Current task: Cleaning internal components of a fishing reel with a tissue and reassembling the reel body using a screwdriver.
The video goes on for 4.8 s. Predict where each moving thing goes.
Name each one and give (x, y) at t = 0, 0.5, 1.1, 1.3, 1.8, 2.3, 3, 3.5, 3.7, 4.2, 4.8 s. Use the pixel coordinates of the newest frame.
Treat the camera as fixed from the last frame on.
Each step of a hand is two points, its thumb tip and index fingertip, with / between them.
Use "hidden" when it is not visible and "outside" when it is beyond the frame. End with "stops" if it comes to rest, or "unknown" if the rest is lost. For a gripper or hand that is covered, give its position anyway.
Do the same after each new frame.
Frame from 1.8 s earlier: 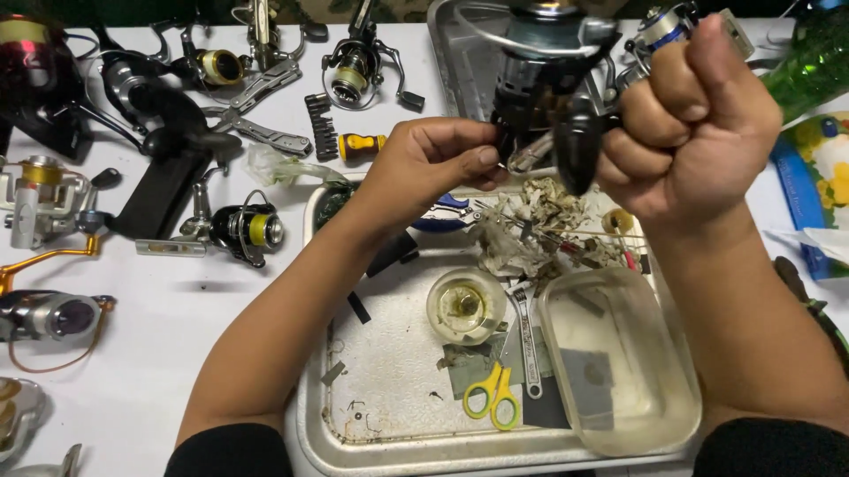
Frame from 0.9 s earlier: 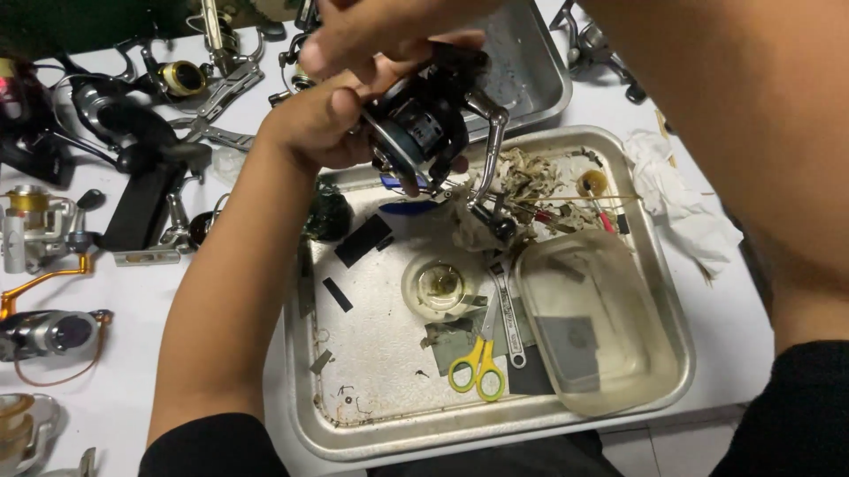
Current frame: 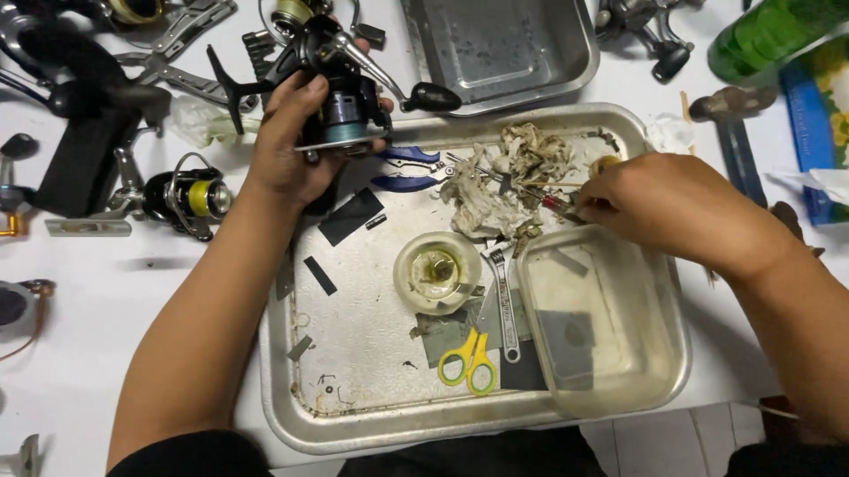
black spinning reel with blue line: (338, 93) (318, 88) (500, 3) (508, 17) (499, 26) (493, 33) (501, 29) stops
long screwdriver with clear and red handle: (550, 203) (550, 203) (550, 203) (550, 203) (550, 203) (550, 197) (591, 169) (622, 163) (709, 154) (604, 135) (548, 96)
crumpled stained tissue: (480, 207) (480, 207) (480, 207) (480, 207) (480, 207) (480, 207) (480, 207) (480, 207) (515, 207) (540, 139) (553, 74)
left hand: (325, 89)/(355, 45) (320, 63)/(345, 40) outside outside outside/(503, 3) outside outside (545, 178)/(578, 133) (497, 215)/(509, 194) (512, 131)/(514, 123) (536, 98)/(520, 26)
right hand: (599, 215)/(588, 209) (613, 138)/(609, 119) (563, 3)/outside (563, 24)/outside (581, 116)/(580, 110) (575, 213)/(586, 194) (611, 184)/(622, 169) (649, 150)/(667, 139) (738, 150)/(736, 130) (623, 163)/(613, 134) (569, 132)/(570, 135)

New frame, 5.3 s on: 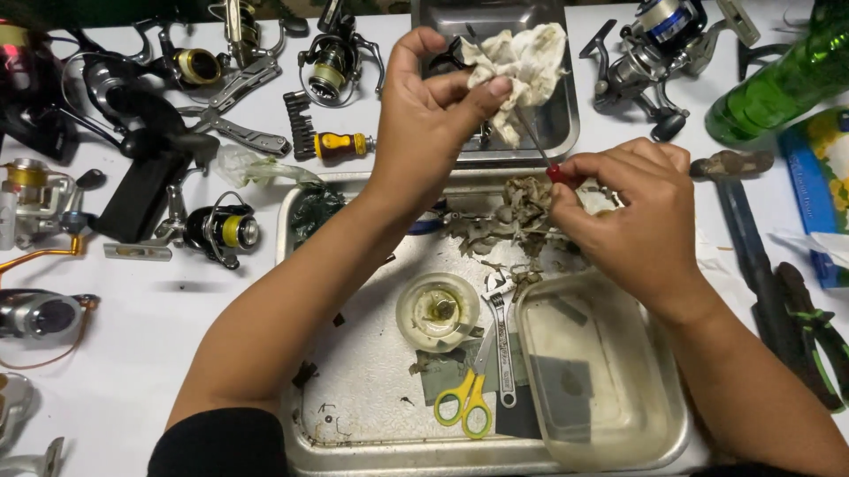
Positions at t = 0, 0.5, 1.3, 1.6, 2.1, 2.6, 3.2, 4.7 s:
long screwdriver with clear and red handle: (550, 168) (551, 198) (562, 194) (556, 213) (572, 176) (594, 190) (559, 184) outside
crumpled stained tissue: (515, 72) (500, 69) (492, 103) (525, 119) (465, 71) (399, 51) (537, 158) (450, 195)
left hand: (496, 94)/(447, 44) (480, 92)/(434, 27) (478, 144)/(457, 39) (510, 152)/(484, 29) (461, 91)/(418, 8) (395, 73)/outside (543, 194)/(510, 76) (677, 182)/(710, 183)
right hand: (559, 188)/(558, 174) (570, 218)/(553, 206) (568, 219)/(571, 200) (575, 230)/(556, 217) (585, 168)/(595, 175) (606, 214)/(608, 196) (570, 206)/(565, 190) outside

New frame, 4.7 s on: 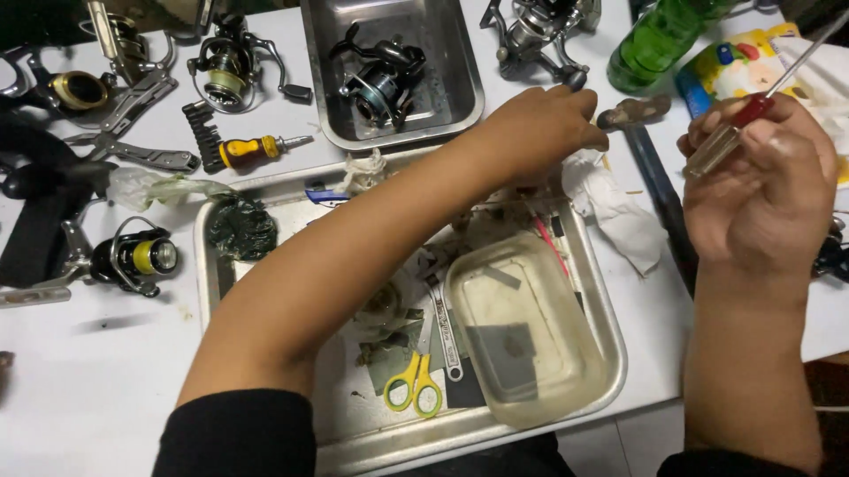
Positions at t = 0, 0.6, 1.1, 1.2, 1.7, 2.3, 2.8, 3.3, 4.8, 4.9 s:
long screwdriver with clear and red handle: (759, 103) (694, 80) (273, 61) (258, 65) (297, 20) (242, 60) (347, 108) (353, 146) (384, 157) (389, 152)
clean white tissue: (610, 209) (423, 63) (255, 70) (242, 52) (294, 108) (245, 110) (320, 151) (332, 174) (353, 175) (351, 170)
left hand: (570, 147)/(599, 144) (381, 75)/(388, 25) (192, 109)/(279, 85) (217, 116)/(265, 84) (241, 127)/(284, 100) (246, 128)/(283, 92) (312, 153)/(327, 128) (325, 178)/(328, 152) (331, 184)/(337, 145) (334, 177)/(327, 144)
right hand: (762, 135)/(741, 114) (694, 108)/(689, 88) (292, 82)/(282, 76) (282, 95)/(272, 76) (337, 114)/(307, 60) (266, 167)/(252, 158) (451, 172)/(443, 134) (465, 135)/(440, 91) (446, 154)/(440, 150) (450, 153)/(438, 145)

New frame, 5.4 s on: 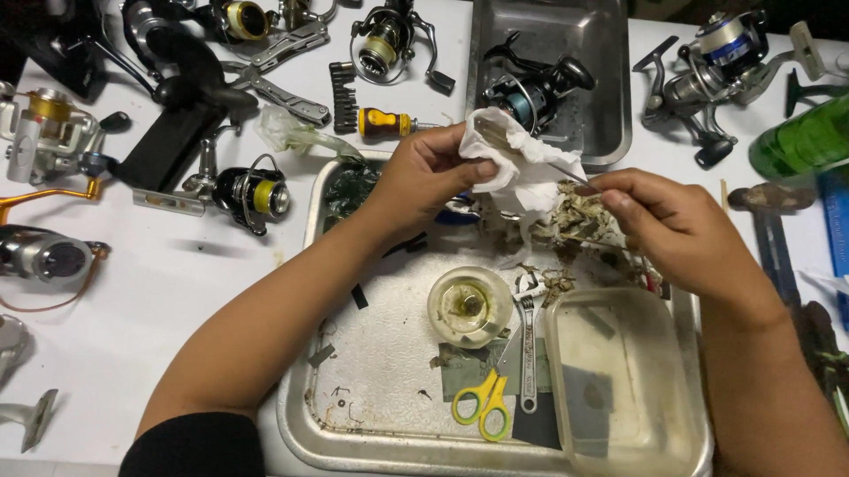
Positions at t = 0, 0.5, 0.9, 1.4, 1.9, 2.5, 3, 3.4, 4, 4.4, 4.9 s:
long screwdriver with clear and red handle: (550, 164) (524, 169) (519, 163) (512, 165) (510, 160) (511, 162) (516, 163) (512, 167) (514, 162) (518, 163) (519, 189)
clean white tissue: (520, 162) (506, 154) (506, 159) (500, 167) (499, 170) (496, 175) (499, 169) (496, 175) (502, 172) (506, 175) (506, 208)
left hand: (491, 177)/(503, 137) (497, 167)/(494, 125) (494, 171)/(491, 98) (484, 153)/(484, 112) (465, 135)/(488, 112) (475, 146)/(488, 110) (491, 163)/(486, 115) (483, 157)/(489, 115) (472, 143)/(492, 114) (478, 147)/(493, 127) (508, 198)/(512, 180)
right hand: (609, 201)/(585, 194) (577, 226)/(556, 207) (579, 231)/(560, 205) (586, 235)/(560, 196) (589, 231)/(555, 190) (592, 223)/(558, 190) (594, 218)/(565, 186) (598, 213)/(565, 188) (596, 212)/(570, 186) (602, 213)/(575, 187) (599, 226)/(576, 198)

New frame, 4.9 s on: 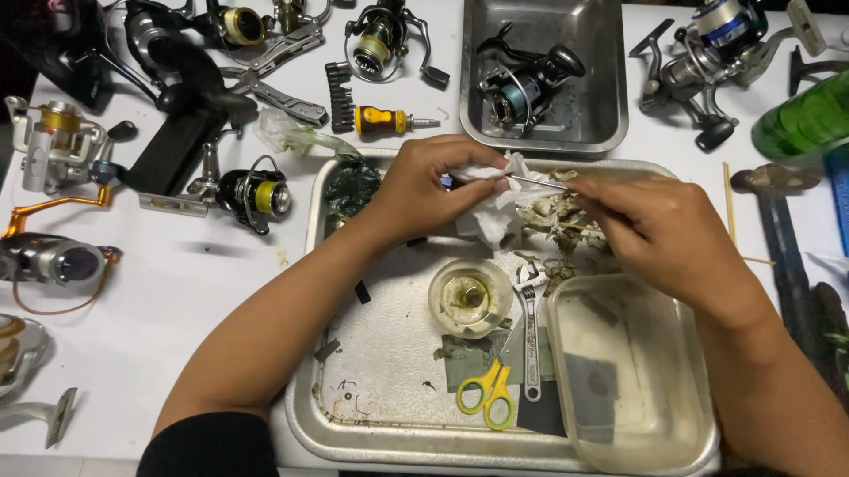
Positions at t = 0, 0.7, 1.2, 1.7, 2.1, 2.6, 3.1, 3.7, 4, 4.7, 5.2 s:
black spinning reel with blue line: (525, 85) (525, 85) (525, 85) (525, 85) (525, 85) (525, 85) (525, 85) (525, 85) (525, 85) (533, 84) outside
long screwdriver with clear and red handle: (511, 176) (529, 171) (611, 135) (622, 110) (588, 144) (558, 183) (681, 106) outside outside outside (808, 33)
clean white tissue: (499, 196) (498, 195) (461, 134) (75, 221) (187, 279) stops
left hand: (500, 186)/(503, 167) (497, 176)/(485, 174) (413, 116)/(418, 103) outside (188, 294)/(149, 224) (485, 250)/(516, 176) (648, 132)/(671, 105) (585, 104)/(576, 29) outside/(586, 40) (517, 49)/(543, 53) outside
right hand: (594, 210)/(570, 182) (630, 206)/(602, 176) (705, 178)/(679, 152) (712, 156)/(691, 135) (684, 177)/(665, 158) (670, 216)/(652, 188) (788, 135)/(777, 50) outside outside outside (714, 41)/outside

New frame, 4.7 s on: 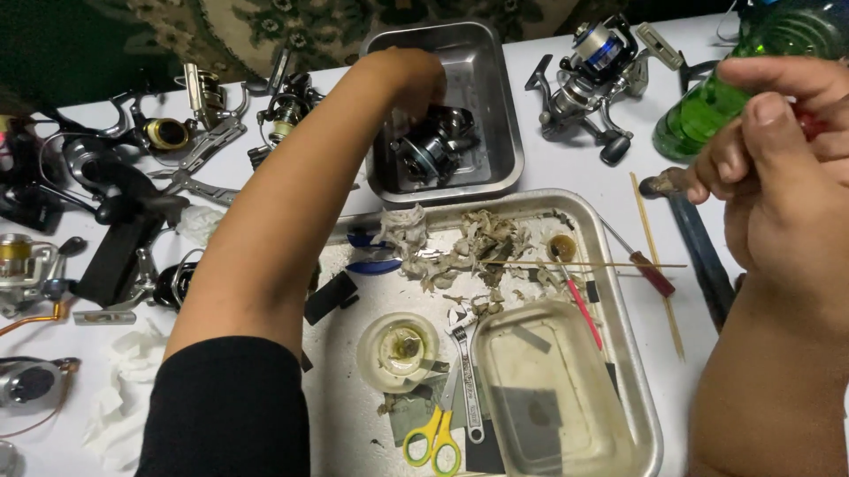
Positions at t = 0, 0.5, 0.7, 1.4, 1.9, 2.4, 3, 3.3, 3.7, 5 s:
black spinning reel with blue line: (430, 140) (411, 40) (357, 39) (245, 159) (241, 187) (241, 189) (227, 195) (230, 196) (235, 199) (254, 200)
long screwdriver with clear and red handle: (807, 122) (591, 84) (474, 31) (314, 172) (362, 142) (318, 235) (320, 244) (324, 246) (337, 242) (364, 257)
left hand: (404, 114)/(432, 112) (382, 50)/(382, 25) (336, 51)/(316, 23) (225, 173)/(244, 106) (237, 193)/(234, 154) (237, 197)/(237, 179) (222, 208)/(235, 189) (223, 209)/(240, 191) (237, 206)/(248, 192) (274, 225)/(279, 205)
right hand: (770, 96)/(746, 72) (518, 104)/(527, 65) (416, 68)/(422, 8) (294, 121)/(289, 129) (374, 179)/(349, 151) (357, 242)/(328, 227) (356, 252)/(327, 236) (359, 253)/(334, 236) (385, 238)/(336, 231) (406, 254)/(366, 244)

